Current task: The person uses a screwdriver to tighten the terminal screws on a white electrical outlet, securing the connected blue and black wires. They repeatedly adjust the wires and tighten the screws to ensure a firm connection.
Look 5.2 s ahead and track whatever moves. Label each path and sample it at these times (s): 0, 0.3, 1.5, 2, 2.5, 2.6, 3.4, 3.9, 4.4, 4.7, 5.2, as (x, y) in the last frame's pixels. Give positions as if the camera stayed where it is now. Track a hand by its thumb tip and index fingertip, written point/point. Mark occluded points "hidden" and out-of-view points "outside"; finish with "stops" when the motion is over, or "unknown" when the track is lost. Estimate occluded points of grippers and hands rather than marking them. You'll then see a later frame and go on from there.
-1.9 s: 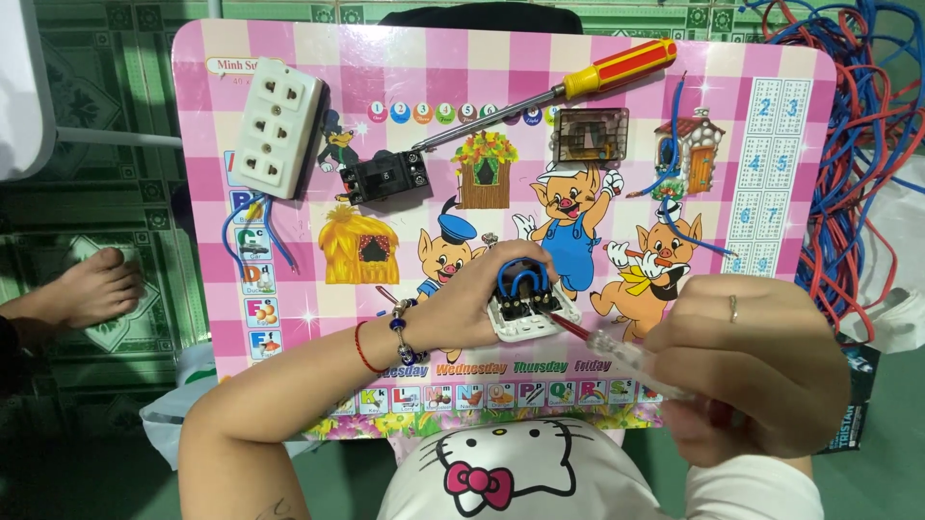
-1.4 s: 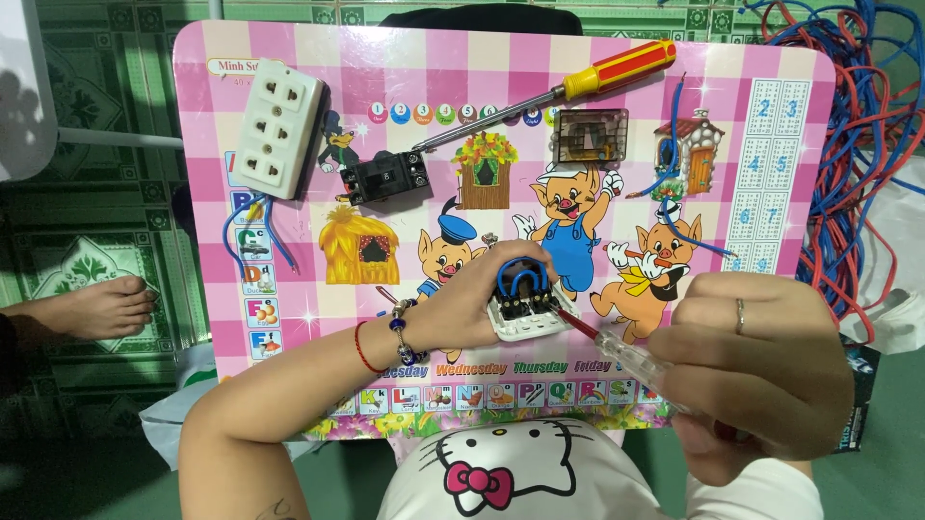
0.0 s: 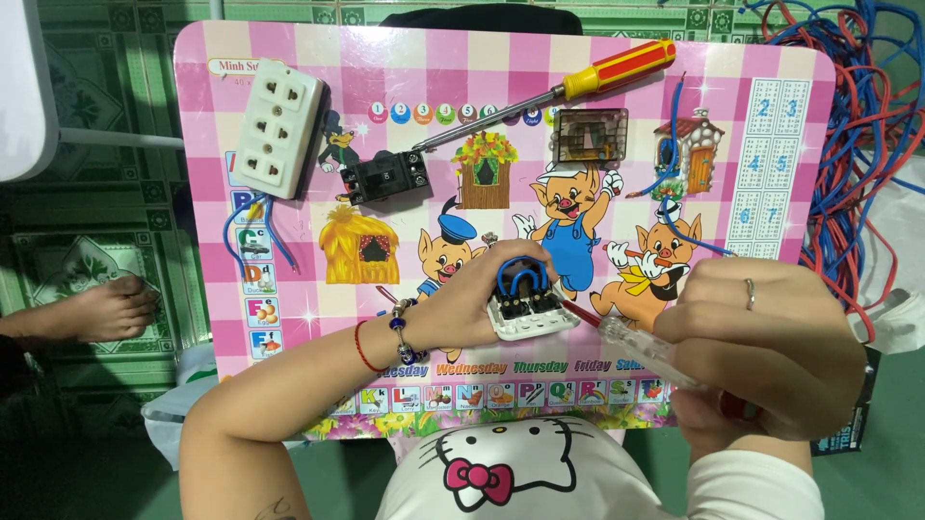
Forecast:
clear tester screwdriver with red cap: (645, 348) (641, 354) (635, 353) (635, 353) (638, 352) (638, 352) (633, 357) (621, 352) stops
right hand: (685, 397)/(686, 358) (671, 404)/(675, 364) (658, 364)/(617, 351) (617, 376)/(674, 378) (628, 378)/(694, 378) (625, 376)/(692, 378) (627, 391)/(686, 378) (601, 356)/(657, 372) (601, 368)/(669, 387) (597, 374)/(671, 390) (575, 385)/(665, 386)

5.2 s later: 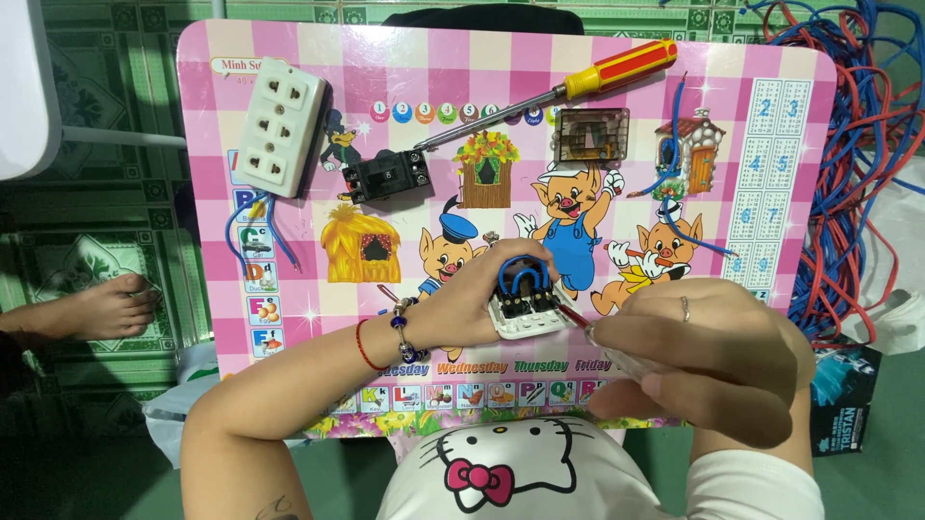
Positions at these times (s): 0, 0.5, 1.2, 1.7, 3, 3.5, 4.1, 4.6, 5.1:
white outlet with blue wire loops: (529, 300) (529, 301) (528, 301) (530, 301) (536, 337) (522, 266) (487, 286) (511, 278) (511, 271)
clear tester screwdriver with red cap: (622, 355) (618, 357) (609, 359) (609, 359) (699, 329) (765, 341) (848, 360) (919, 330) (783, 226)
left hand: (547, 330)/(550, 261) (545, 330)/(551, 260) (546, 328)/(548, 259) (546, 329)/(548, 259) (543, 339)/(554, 301) (555, 305)/(581, 296) (462, 309)/(505, 271) (561, 279)/(527, 254) (541, 292)/(520, 235)
right hand: (577, 384)/(667, 385) (604, 359)/(628, 355) (580, 353)/(650, 378) (565, 373)/(645, 380) (668, 323)/(686, 330) (727, 314)/(737, 312) (810, 324)/(829, 315) (849, 304)/(857, 282) (767, 255)/(762, 210)

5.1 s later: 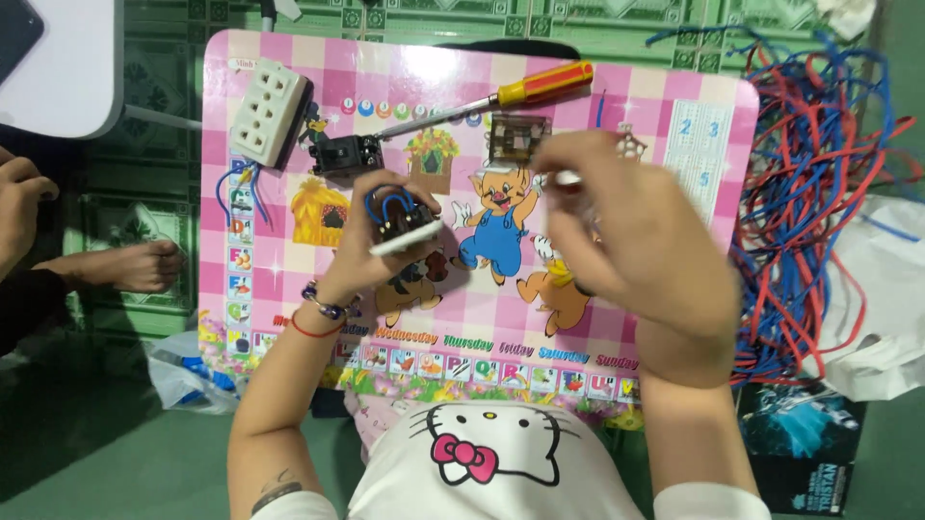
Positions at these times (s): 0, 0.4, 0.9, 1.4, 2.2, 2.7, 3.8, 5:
white outlet with blue wire loops: (400, 221) (411, 241) (408, 237) (428, 258) (395, 228) (400, 235) (412, 226) (419, 283)
clear tester screwdriver with red cap: (564, 179) hidden hidden hidden hidden hidden hidden (467, 282)
left hand: (433, 247)/(404, 189) (435, 261)/(412, 208) (431, 252)/(412, 198) (438, 269)/(433, 220) (421, 251)/(397, 187) (423, 254)/(406, 187) (443, 251)/(418, 190) (432, 304)/(440, 245)
right hand: (560, 205)/(542, 162) (472, 267)/(465, 240) (490, 264)/(480, 246) (457, 258)/(455, 234) (455, 238)/(464, 238) (458, 249)/(459, 231) (474, 245)/(458, 217) (436, 281)/(427, 282)

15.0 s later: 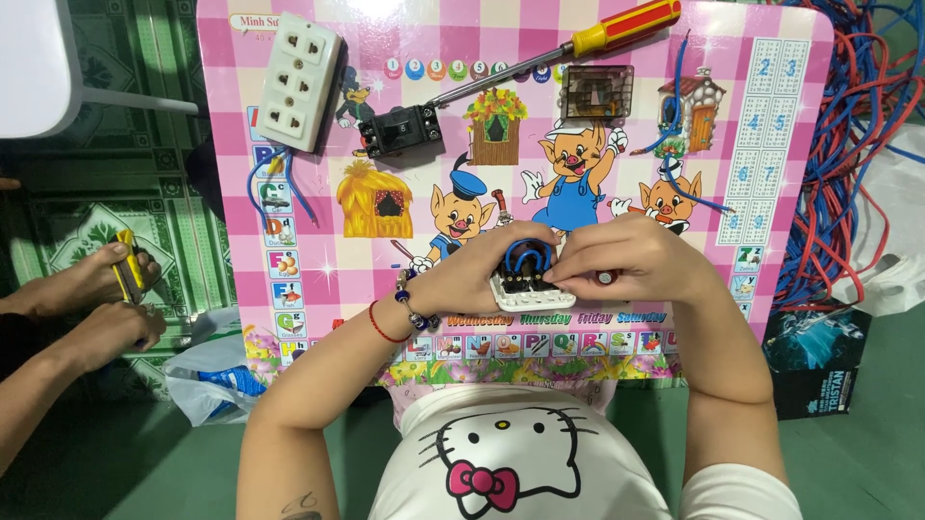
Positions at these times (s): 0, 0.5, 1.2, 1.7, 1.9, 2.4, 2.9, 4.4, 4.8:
clear tester screwdriver with red cap: (598, 277) (594, 275) (595, 270) (596, 276) (595, 274) (594, 275) (593, 274) (695, 296) (639, 324)
right hand: (556, 278)/(550, 283) (553, 276)/(545, 281) (553, 276)/(548, 279) (554, 276)/(551, 280) (552, 279)/(549, 282) (550, 276)/(547, 280) (551, 282)/(549, 284) (694, 326)/(726, 297) (604, 340)/(633, 313)

